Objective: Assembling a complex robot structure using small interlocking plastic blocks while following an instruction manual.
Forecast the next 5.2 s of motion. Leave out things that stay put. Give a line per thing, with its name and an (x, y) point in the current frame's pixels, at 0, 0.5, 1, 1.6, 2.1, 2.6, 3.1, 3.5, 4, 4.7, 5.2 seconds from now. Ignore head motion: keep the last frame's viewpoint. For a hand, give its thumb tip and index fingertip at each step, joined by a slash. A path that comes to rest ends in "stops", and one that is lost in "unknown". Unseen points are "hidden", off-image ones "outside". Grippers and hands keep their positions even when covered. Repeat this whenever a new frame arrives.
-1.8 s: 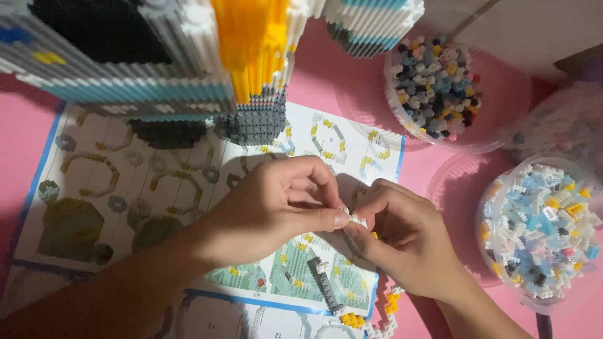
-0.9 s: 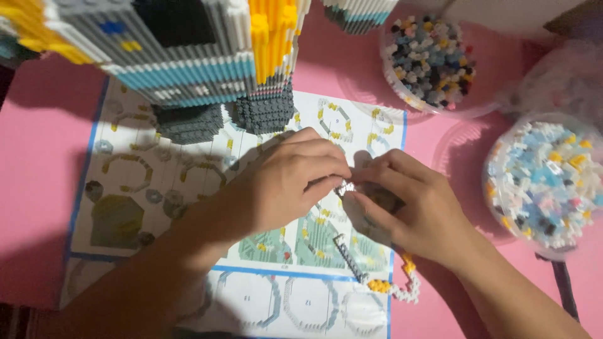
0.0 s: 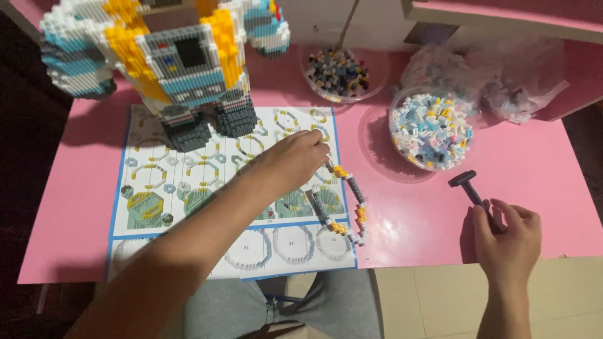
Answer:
small black toy hammer: (477, 200) (484, 208) (386, 207) (347, 184) (343, 186) (347, 185) (489, 217) (508, 195) stops
open ring of white, yellow and grey blocks: (339, 202) (271, 186) (271, 183) (261, 177) (261, 178) (261, 178) (271, 182) (296, 195) (340, 166) (322, 187) (340, 186)
left hand: (323, 159)/(306, 165) (294, 157)/(306, 161) (304, 194)/(305, 176) (299, 188)/(296, 183) (298, 188)/(296, 178) (299, 190)/(295, 175) (288, 189)/(282, 156) (307, 210)/(300, 165) (361, 187)/(331, 155) (295, 122)/(300, 119) (365, 63)/(373, 70)
right hand: (480, 211)/(491, 201) (492, 222)/(493, 220) (394, 229)/(389, 213) (359, 202)/(352, 186) (355, 206)/(349, 191) (357, 210)/(350, 192) (494, 232)/(495, 224) (515, 205)/(522, 197) (357, 145)/(351, 150) (323, 148)/(315, 144) (333, 150)/(328, 148)

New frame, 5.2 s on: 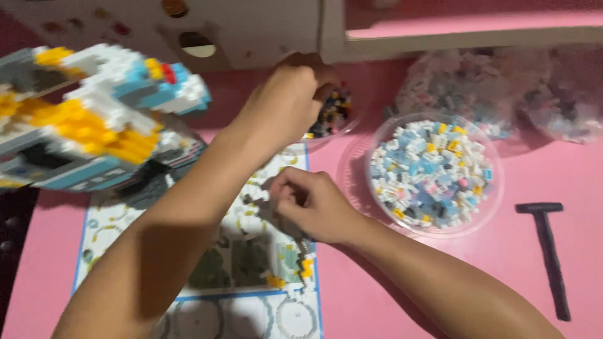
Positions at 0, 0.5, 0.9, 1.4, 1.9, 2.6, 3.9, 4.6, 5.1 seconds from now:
open ring of white, yellow and grey blocks: (290, 250) (297, 262) (295, 259) (293, 260) (253, 248) (259, 252) (256, 258) stops
left hand: (319, 91)/(334, 96) (382, 148)/(385, 148) (385, 145)/(383, 152) (367, 177)/(365, 169) (247, 210)/(257, 209) (239, 211)/(257, 209) (244, 219)/(261, 214) (240, 213)/(242, 215) (240, 220)/(247, 219)
right hand: (285, 202)/(276, 202) (273, 199)/(280, 204) (271, 202)/(274, 200) (273, 208)/(272, 198) (274, 200)/(274, 205) (272, 205)/(269, 207) (267, 207)/(272, 220) (270, 209)/(279, 219) (269, 211)/(273, 220)

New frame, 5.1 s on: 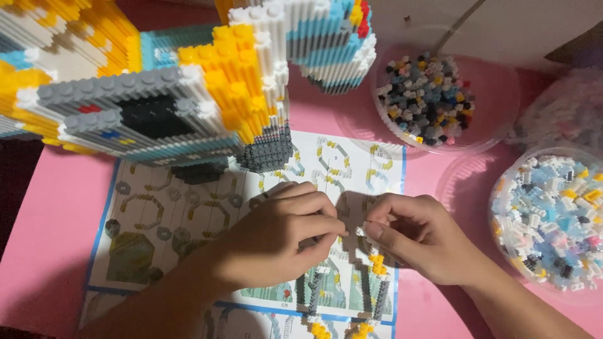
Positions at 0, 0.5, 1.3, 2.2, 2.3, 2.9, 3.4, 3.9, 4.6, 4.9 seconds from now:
open ring of white, yellow and grey blocks: (349, 291) (350, 288) (349, 285) (348, 285) (349, 284) (354, 286) (386, 325) outside outside outside
small white block: hidden hidden hidden (344, 222) (344, 221) (336, 217) (340, 205) (492, 155) (572, 181) hidden
left hand: (335, 234)/(345, 236) (334, 221)/(342, 220) (338, 229)/(340, 224) (332, 226)/(348, 218) (333, 225)/(347, 216) (336, 230)/(337, 219) (340, 213)/(339, 205) (488, 165)/(500, 150) (570, 189)/(581, 176) (583, 183)/outside
right hand: (368, 228)/(370, 240) (368, 229)/(372, 240) (370, 228)/(375, 241) (391, 203)/(374, 231) (390, 202)/(370, 231) (372, 231)/(368, 236) (387, 280)/(378, 273) (377, 299)/(361, 296) (369, 283)/(364, 284) (374, 293)/(376, 294)

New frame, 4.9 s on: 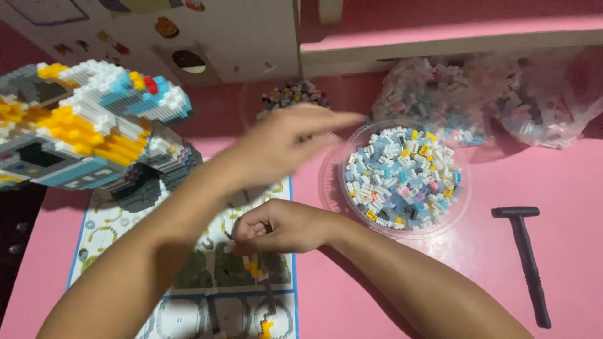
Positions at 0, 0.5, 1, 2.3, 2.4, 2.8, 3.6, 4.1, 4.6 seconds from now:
open ring of white, yellow and grey blocks: (243, 297) (241, 300) (238, 294) (235, 246) (234, 246) (234, 250) (237, 253) (232, 253) (230, 253)
small white block: hidden hidden (227, 201) (240, 213) (242, 213) stops
left hand: (334, 138)/(362, 116) (312, 116)/(309, 114) (250, 193)/(250, 195) (237, 216)/(246, 213) (240, 218)/(245, 213) (239, 218)/(250, 212) (241, 221)/(249, 212) (237, 217)/(246, 212) (236, 217)/(246, 211)
right hand: (236, 251)/(245, 254) (237, 248)/(240, 251) (242, 244)/(237, 243) (258, 187)/(271, 210) (254, 196)/(257, 210) (247, 207)/(252, 215) stops

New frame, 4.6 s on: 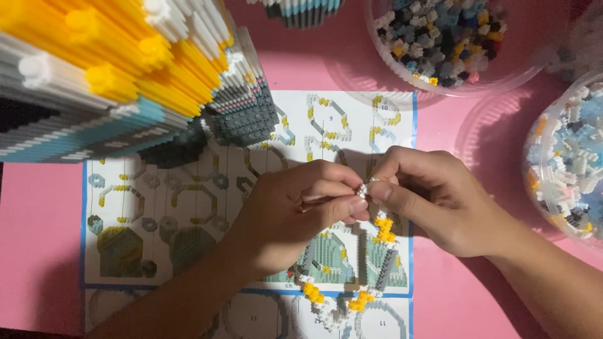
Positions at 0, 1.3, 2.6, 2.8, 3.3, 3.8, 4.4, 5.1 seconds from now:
open ring of white, yellow and grey blocks: (348, 260) (345, 260) (341, 263) (358, 268) (366, 268) (365, 269) (360, 262) (366, 271)
small white block: (362, 191) (363, 188) (364, 192) (367, 196) (375, 206) (372, 206) (367, 198) (367, 207)
left hand: (357, 206)/(361, 191) (358, 202)/(365, 163) (364, 208)/(373, 161) (367, 217)/(373, 169) (368, 219)/(369, 192) (364, 219)/(360, 220) (361, 211)/(356, 213) (361, 218)/(355, 223)
right hand: (377, 188)/(379, 205) (378, 185)/(373, 204) (376, 189)/(384, 211) (378, 208)/(387, 225) (379, 211)/(385, 225) (379, 208)/(388, 226) (376, 205)/(386, 222) (371, 216)/(383, 232)

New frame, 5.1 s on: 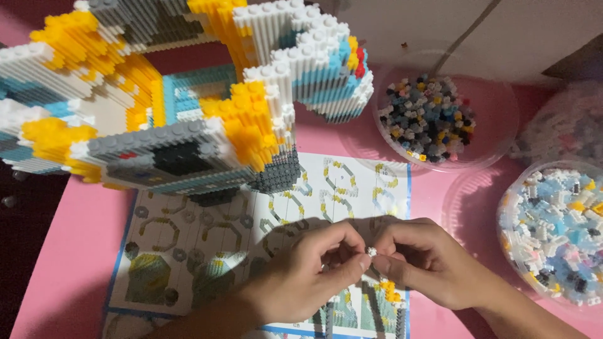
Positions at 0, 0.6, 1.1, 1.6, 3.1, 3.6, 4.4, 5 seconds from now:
open ring of white, yellow and grey blocks: (369, 307) (377, 306) (415, 313) hidden (384, 300) (379, 292) (380, 287) (375, 287)
small white block: hidden hidden hidden hidden (369, 229) (364, 241) (368, 237) (369, 238)
left hand: (366, 259)/(360, 265) (360, 255)/(353, 263) (337, 251)/(338, 254) (582, 211)/(597, 171) (358, 234)/(361, 218) (370, 257)/(371, 239) (370, 249)/(372, 227) (368, 256)/(369, 232)
right hand: (374, 258)/(384, 274) (373, 259)/(387, 268) (387, 259)/(422, 268) (401, 262)/(430, 264) (387, 235)/(405, 244) (385, 238)/(387, 248) stops

